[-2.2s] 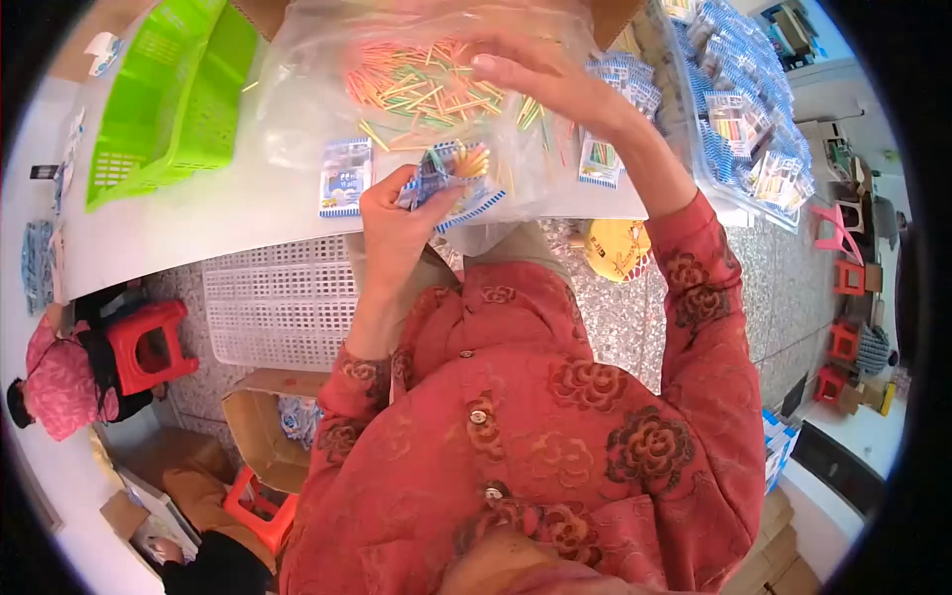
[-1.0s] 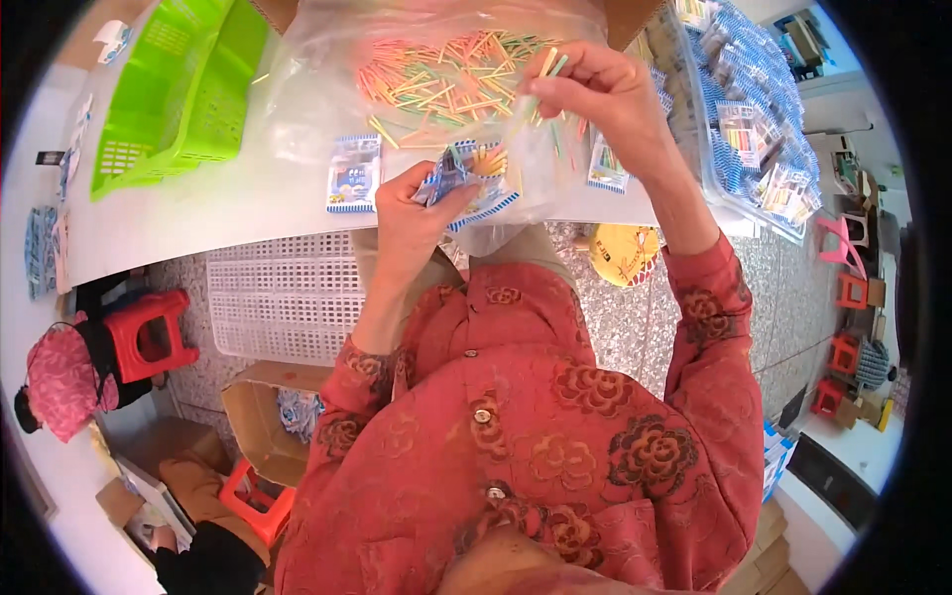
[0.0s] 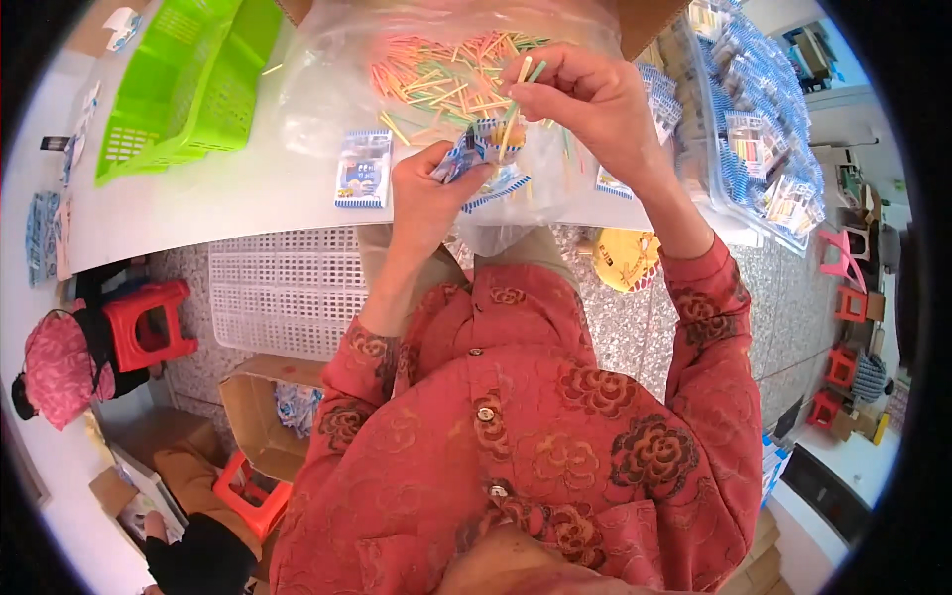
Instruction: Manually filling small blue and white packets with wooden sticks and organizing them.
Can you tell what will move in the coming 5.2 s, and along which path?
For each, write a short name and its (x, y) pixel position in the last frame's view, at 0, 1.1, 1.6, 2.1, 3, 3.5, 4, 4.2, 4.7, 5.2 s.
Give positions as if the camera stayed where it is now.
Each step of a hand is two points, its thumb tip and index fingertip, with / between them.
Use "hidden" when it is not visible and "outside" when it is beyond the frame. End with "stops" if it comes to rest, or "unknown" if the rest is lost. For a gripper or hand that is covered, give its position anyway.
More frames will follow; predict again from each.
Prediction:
stack of empty blue and white packets: (452, 161) (447, 164) (437, 168) (432, 161) (477, 196) (486, 188) (454, 171) (456, 176) (479, 181) (476, 197)
blue and white packet: (494, 164) (492, 171) (485, 169) (538, 145) (537, 130) (550, 146) (624, 151) (618, 169) (624, 160) (624, 160)
bunch of yellow and green sticks: (518, 101) (501, 129) (493, 142) hidden hidden hidden hidden hidden hidden hidden
left hand: (487, 167)/(482, 159) (483, 173)/(479, 159) (477, 175)/(473, 156) (445, 157)/(446, 151) (483, 191)/(482, 169) (494, 185)/(489, 163) (475, 178)/(476, 164) (479, 180)/(479, 161) (497, 185)/(490, 170) (508, 205)/(506, 195)
right hand: (518, 94)/(507, 81) (497, 130)/(489, 127) (513, 149)/(492, 129) (550, 120)/(539, 109) (574, 113)/(567, 105) (572, 141)/(560, 124) (641, 149)/(639, 137) (628, 154)/(631, 148) (630, 142)/(644, 123) (514, 180)/(518, 169)

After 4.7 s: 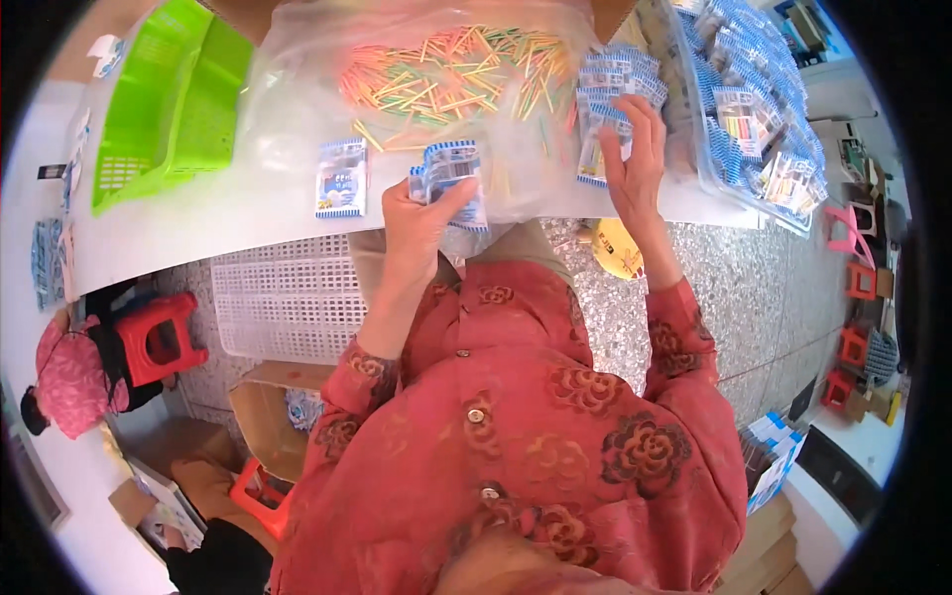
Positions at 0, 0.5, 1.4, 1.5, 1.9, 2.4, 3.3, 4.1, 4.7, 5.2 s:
stack of empty blue and white packets: (451, 181) (450, 198) (429, 205) (424, 203) (417, 199) (420, 210) (373, 217) (354, 236) (356, 235) (368, 229)
blue and white packet: hidden (483, 197) (472, 194) (470, 194) (456, 192) (454, 213) (403, 210) (380, 226) (384, 224) (396, 218)
left hand: (469, 184)/(462, 169) (482, 204)/(481, 194) (462, 211)/(456, 198) (459, 210)/(455, 193) (456, 207)/(449, 182) (451, 219)/(441, 200) (401, 221)/(391, 201) (378, 236)/(368, 216) (384, 237)/(370, 212) (393, 230)/(382, 206)
right hand: (610, 126)/(623, 104) (484, 179)/(487, 166) (482, 185)/(485, 168) (482, 190)/(482, 168) (491, 192)/(479, 164) (474, 220)/(465, 195) (406, 471)/(382, 445) (350, 66)/(357, 58) (355, 72)/(362, 66) (391, 60)/(401, 44)

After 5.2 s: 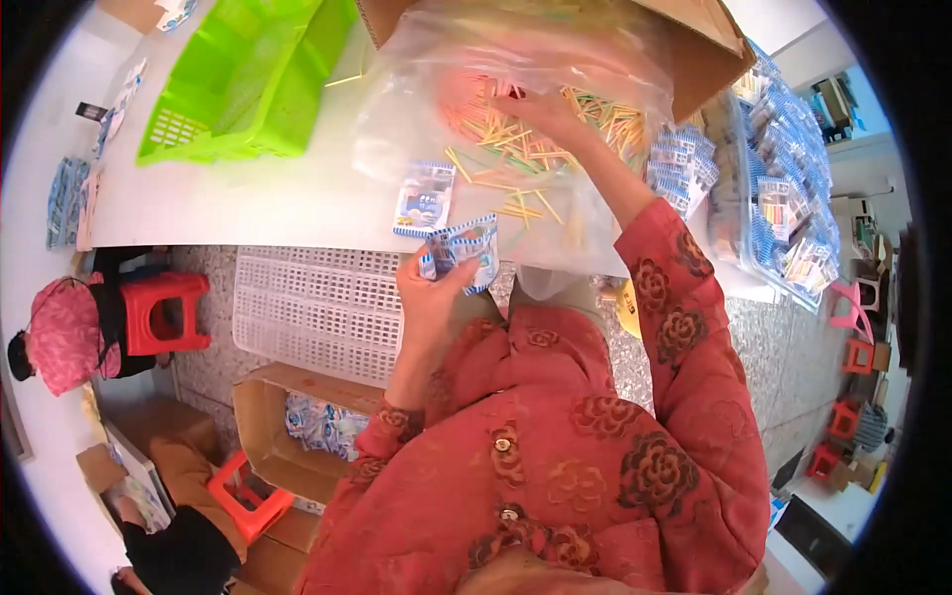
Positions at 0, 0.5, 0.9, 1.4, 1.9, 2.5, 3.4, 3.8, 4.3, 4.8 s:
stack of empty blue and white packets: (446, 254) (462, 234) (487, 197) (501, 193) (506, 187) (507, 183) (499, 180) (494, 187) (513, 198) (542, 214)
blue and white packet: (476, 250) (502, 235) (527, 201) (538, 198) (545, 192) (550, 186) (556, 182) (617, 176) (664, 222) (665, 216)
bunch of pink sticks: (504, 95) (526, 118) (600, 105) (589, 144) (573, 138) (558, 156) hidden hidden hidden hidden
left hand: (472, 261)/(464, 235) (490, 243)/(484, 221) (515, 210)/(508, 189) (527, 205)/(522, 185) (538, 202)/(531, 184) (541, 197)/(536, 179) (539, 197)/(536, 174) (514, 190)/(516, 173) (527, 195)/(532, 185) (557, 225)/(554, 208)
right hand: (489, 96)/(495, 81) (513, 124)/(521, 127) (589, 110)/(577, 108) (576, 161)/(568, 161) (558, 157)/(554, 149) (560, 144)/(544, 127) (575, 154)/(564, 147) (638, 159)/(631, 153) (678, 211)/(678, 207) (653, 223)/(667, 199)

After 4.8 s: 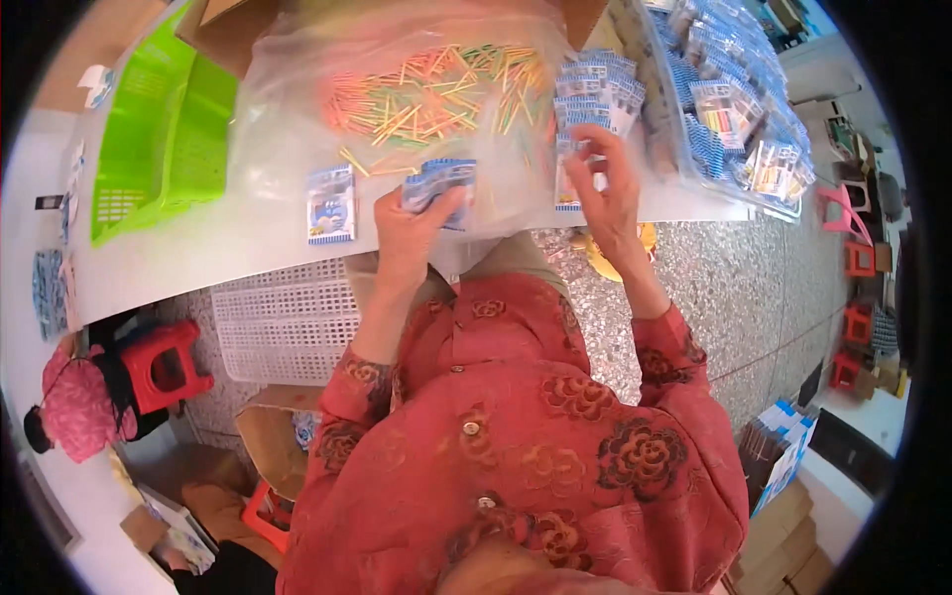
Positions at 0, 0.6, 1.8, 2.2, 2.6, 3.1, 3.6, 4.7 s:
stack of empty blue and white packets: (437, 187) (413, 209) (359, 229) (342, 244) (344, 248) (346, 249) (343, 246) (354, 233)
blue and white packet: hidden (443, 198) (382, 217) (363, 236) (365, 239) (367, 240) (366, 236) (379, 224)
left hand: (455, 194)/(451, 178) (440, 214)/(437, 198) (389, 232)/(376, 213) (364, 246)/(351, 228) (367, 251)/(353, 230) (369, 251)/(356, 230) (367, 249)/(351, 225) (377, 237)/(364, 215)
right hand: (567, 163)/(576, 133) (461, 183)/(464, 171) (405, 158)/(396, 147) (335, 102)/(341, 98) (330, 104)/(333, 97) (330, 107)/(334, 100) (338, 98)/(338, 83) (389, 97)/(395, 92)

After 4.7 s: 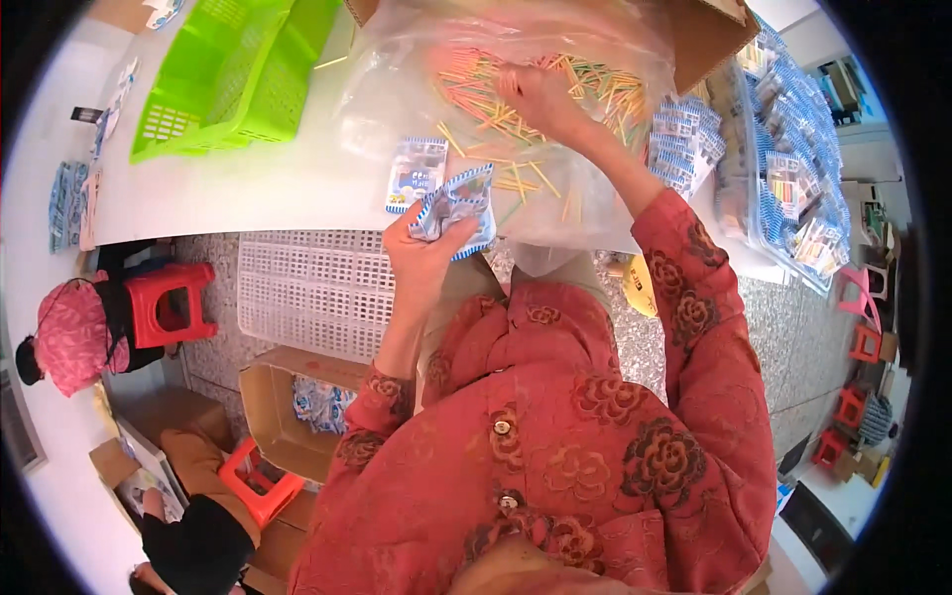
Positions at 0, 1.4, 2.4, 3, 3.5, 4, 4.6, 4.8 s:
stack of empty blue and white packets: (443, 211) (501, 161) (493, 142) (492, 142) (497, 157) (532, 180) (520, 213) (514, 211)
blue and white packet: (472, 208) (541, 163) (550, 150) (604, 160) (652, 187) (657, 203) (674, 204) (674, 204)
bunch of pink and yellow sticks: (507, 80) (571, 101) (537, 100) (589, 112) (636, 195) hidden hidden hidden
left hand: (467, 220)/(458, 196) (531, 171)/(524, 156) (529, 157)/(525, 133) (490, 141)/(499, 128) (493, 153)/(499, 140) (537, 181)/(533, 165) (546, 220)/(540, 210) (535, 225)/(527, 212)
right hand: (495, 87)/(500, 84) (546, 124)/(547, 122) (571, 88)/(555, 74) (610, 119)/(603, 109) (672, 172)/(665, 167) (673, 182)/(684, 165) (570, 201)/(579, 193) (564, 200)/(568, 185)

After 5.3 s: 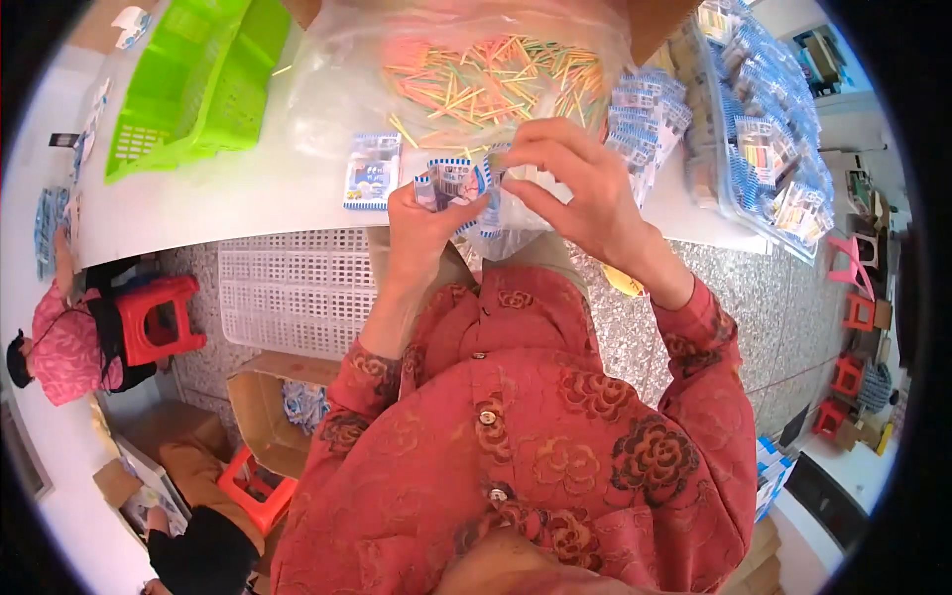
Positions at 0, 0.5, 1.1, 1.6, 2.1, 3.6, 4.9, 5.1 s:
stack of empty blue and white packets: (439, 186) (422, 196) (385, 210) (389, 204) (387, 204) (431, 169) (436, 152) (434, 150)
blue and white packet: (476, 186) (454, 194) (420, 198) (425, 193) (424, 193) (459, 168) (484, 156) (483, 151)
left hand: (480, 201)/(474, 181) (461, 202)/(451, 181) (420, 213)/(410, 188) (420, 210)/(409, 186) (424, 207)/(416, 185) (464, 179)/(457, 155) (477, 165)/(472, 140) (475, 163)/(470, 135)
right hand: (516, 185)/(510, 157) (469, 152)/(466, 143) (400, 67)/(396, 62) (384, 78)/(385, 75) (431, 50)/(430, 53) (482, 131)/(480, 125) (522, 77)/(489, 66) (514, 117)/(495, 103)

